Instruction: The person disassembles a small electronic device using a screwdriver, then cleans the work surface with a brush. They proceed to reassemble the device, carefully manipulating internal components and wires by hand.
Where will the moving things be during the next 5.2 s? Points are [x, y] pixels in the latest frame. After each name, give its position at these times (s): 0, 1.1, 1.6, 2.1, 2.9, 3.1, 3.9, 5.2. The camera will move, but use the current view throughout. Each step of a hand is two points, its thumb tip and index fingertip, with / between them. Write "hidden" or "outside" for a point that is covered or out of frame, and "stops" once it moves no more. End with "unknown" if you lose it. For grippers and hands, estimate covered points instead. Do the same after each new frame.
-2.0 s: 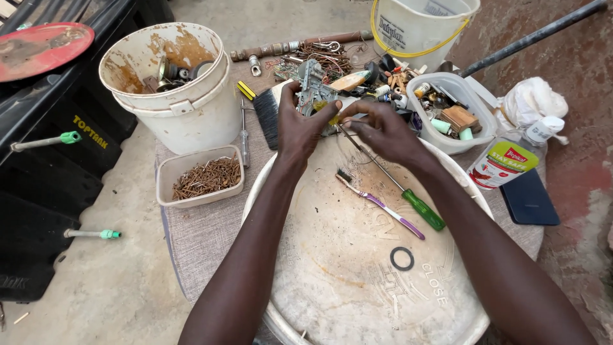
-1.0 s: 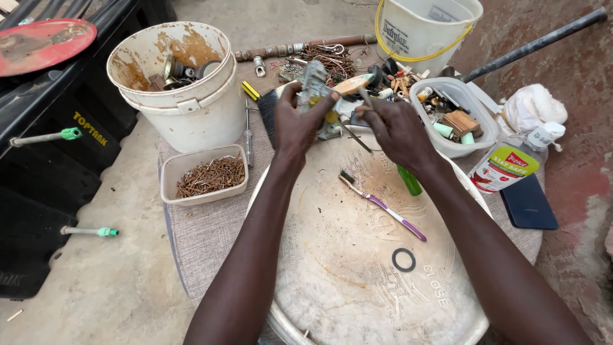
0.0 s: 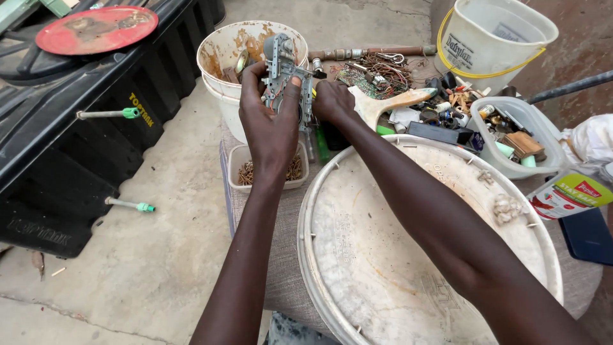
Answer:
small grey metal cassette mechanism: [285, 77] [322, 100] [325, 120] stops
purple and white toothbrush: [439, 215] [439, 215] [439, 215] [401, 163] [342, 114] stops
black rubber washer ring: [451, 272] [451, 272] [451, 272] [451, 272] [451, 272] [451, 272] [511, 261] [510, 273]
large round white bucket lid: [428, 254] [428, 254] [428, 254] [428, 254] [424, 257] [415, 251] [418, 243] [418, 243]
dirty cotton wads: [505, 208] [505, 208] [505, 208] [505, 208] [505, 208] [505, 208] hidden [575, 101]
left hand: [293, 79]/[274, 65] [320, 118]/[307, 98] [361, 154]/[366, 132] [357, 191]/[363, 181] [320, 225]/[300, 219] [317, 227]/[299, 222] [513, 211]/[497, 166] [551, 102]/[569, 95]
right hand: [322, 101]/[321, 101] [319, 95]/[321, 89] [365, 110]/[364, 111] [400, 144]/[406, 157] [475, 165]/[471, 159] [507, 247]/[503, 229] [536, 272]/[535, 268] [541, 275]/[541, 281]

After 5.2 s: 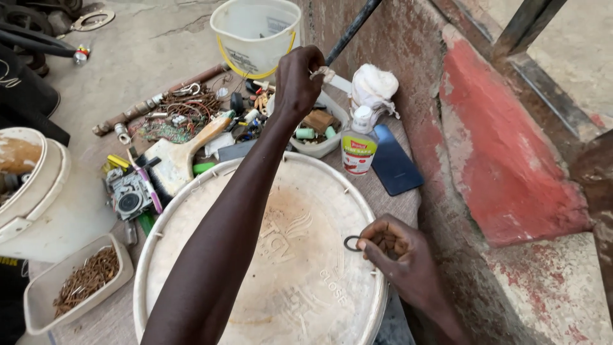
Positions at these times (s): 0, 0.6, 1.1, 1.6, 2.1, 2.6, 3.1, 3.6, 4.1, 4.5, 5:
black rubber washer ring: [353, 243] [357, 244] [379, 74] hidden hidden hidden hidden hidden hidden hidden hidden
large round white bucket lid: [261, 268] [261, 268] [261, 268] [261, 268] [269, 279] [269, 297] outside outside outside outside outside
wide paintbrush with black bristles: [177, 161] [177, 161] [177, 161] [177, 161] [177, 161] [177, 161] [177, 161] [191, 160] [189, 117] [190, 81] [165, 172]
dirty cotton wads: [325, 74] [347, 88] hidden hidden hidden hidden hidden hidden hidden hidden hidden
left hand: [317, 79]/[321, 69] [336, 81]/[344, 85] [312, 76]/[327, 70] [142, 210]/[150, 192] [159, 336]/[146, 334] outside outside outside outside outside unknown
right hand: [358, 242]/[363, 245] [362, 244]/[365, 248] [386, 68]/[399, 64] [254, 107]/[246, 109] [362, 230]/[367, 205] [382, 232]/[374, 217] [298, 240]/[296, 232] [211, 137]/[214, 143] [208, 85]/[207, 91] [235, 59]/[220, 55] [212, 173]/[209, 150]

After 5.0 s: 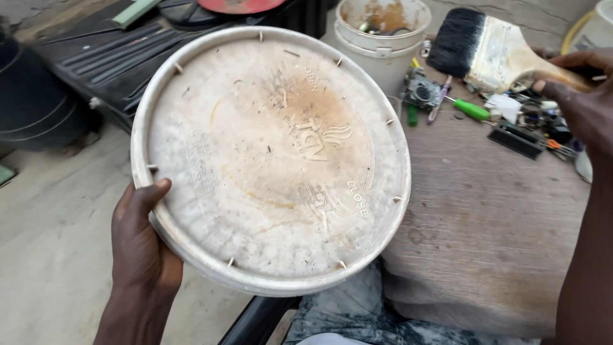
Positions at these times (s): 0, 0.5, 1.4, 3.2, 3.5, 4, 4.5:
large round white bucket lid: [271, 158] [142, 158] [271, 171] [189, 115] [438, 135] [501, 185] [501, 176]
wide paintbrush with black bristles: [506, 58] [393, 82] [345, 141] [378, 228] outside [558, 198] [497, 122]
left hand: [167, 182]/[167, 163] [52, 204]/[39, 193] [258, 205]/[256, 194] [166, 155]/[139, 125] [337, 140]/[324, 122] [413, 163]/[401, 150] [415, 149]/[405, 139]
right hand: [532, 83]/[553, 63] [419, 95]/[427, 75] [365, 156]/[371, 139] [428, 264]/[411, 226] outside outside [484, 124]/[493, 129]

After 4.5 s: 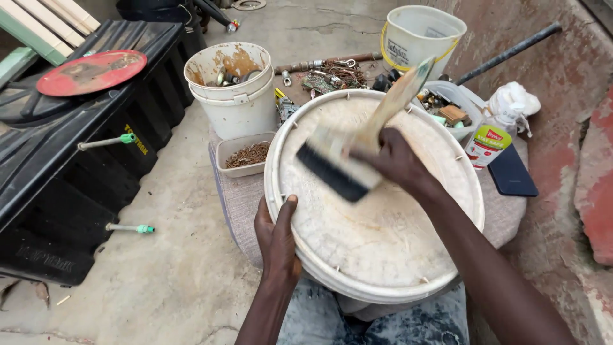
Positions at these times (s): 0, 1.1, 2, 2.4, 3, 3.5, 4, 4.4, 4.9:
large round white bucket lid: [374, 195] [332, 143] [331, 95] [367, 84] [359, 61] [383, 42] [370, 72] [354, 88] [346, 114]
wide paintbrush with black bristles: [356, 149] [448, 104] [436, 173] [427, 178] [361, 254] [349, 123] [526, 12] [454, 32] [346, 127]
left hand: [296, 195]/[287, 186] [254, 145]/[245, 141] [261, 134]/[238, 103] [279, 142]/[254, 110] [260, 125]/[229, 97] [288, 115]/[257, 82] [269, 113]/[249, 96] [262, 117]/[252, 105] [261, 123]/[256, 115]
right hand: [346, 154]/[357, 154] [454, 115]/[448, 99] [429, 186]/[439, 164] [415, 205]/[421, 196] [364, 256]/[356, 243] [356, 122]/[363, 115] [475, 41]/[514, 25] [431, 60]/[456, 46] [350, 137]/[352, 134]

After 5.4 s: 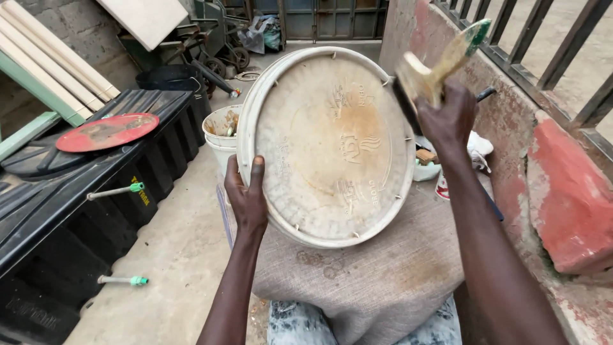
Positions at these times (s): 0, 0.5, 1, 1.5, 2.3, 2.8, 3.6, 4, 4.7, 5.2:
small grey metal cassette mechanism: hidden hidden hidden hidden [293, 159] [293, 159] [293, 159] [293, 159] [293, 158] [296, 143]
purple and white toothbrush: hidden hidden hidden hidden [307, 156] [307, 156] [307, 156] [307, 156] [309, 170] [330, 171]
large round white bucket lid: [328, 147] [320, 154] [315, 150] [299, 165] [369, 260] [367, 238] [378, 233] [372, 225] stops
wide paintbrush with black bristles: [426, 81] [374, 205] [402, 118] [459, 177] [498, 205] [480, 205] [376, 116] [378, 123] [382, 129] [382, 129]
left hand: [260, 154]/[258, 151] [258, 150]/[256, 153] [244, 150]/[243, 150] [218, 167]/[221, 166] [280, 234]/[291, 235] [285, 224]/[280, 222] [299, 237]/[285, 211] [289, 229]/[285, 205] stops
right hand: [409, 99]/[422, 103] [375, 219]/[381, 210] [398, 131]/[404, 144] [461, 197]/[457, 175] [490, 213]/[491, 192] [471, 213]/[476, 195] [375, 115]/[380, 111] [385, 118]/[389, 118] [298, 172]/[291, 148] [304, 141]/[295, 140]

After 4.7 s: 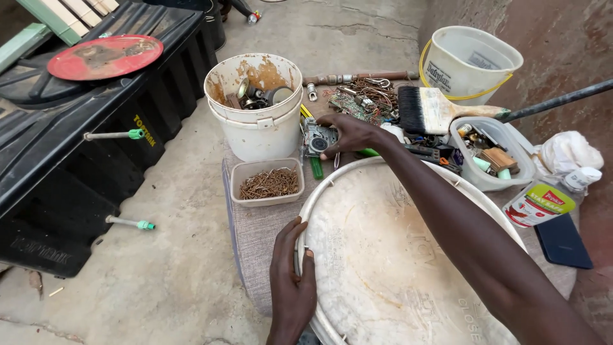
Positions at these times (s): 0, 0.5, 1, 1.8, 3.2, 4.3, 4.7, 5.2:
small grey metal cassette mechanism: [319, 140] [327, 124] [377, 163] [402, 244] [396, 236] [409, 208] stops
purple and white toothbrush: [337, 158] [366, 170] [407, 188] [457, 285] [472, 269] stops
left hand: [307, 251]/[308, 223] [306, 250]/[308, 223] [315, 250]/[308, 220] [403, 274]/[398, 214] [407, 266]/[382, 209] [408, 242]/[400, 181] [408, 243]/[404, 181] [400, 244]/[403, 180]
right hand: [322, 158]/[317, 121] [337, 122]/[324, 113] [385, 174]/[368, 151] [454, 268]/[441, 240] [438, 207]/[433, 205] [428, 192]/[411, 177] [430, 194]/[415, 183] [432, 193]/[412, 185]

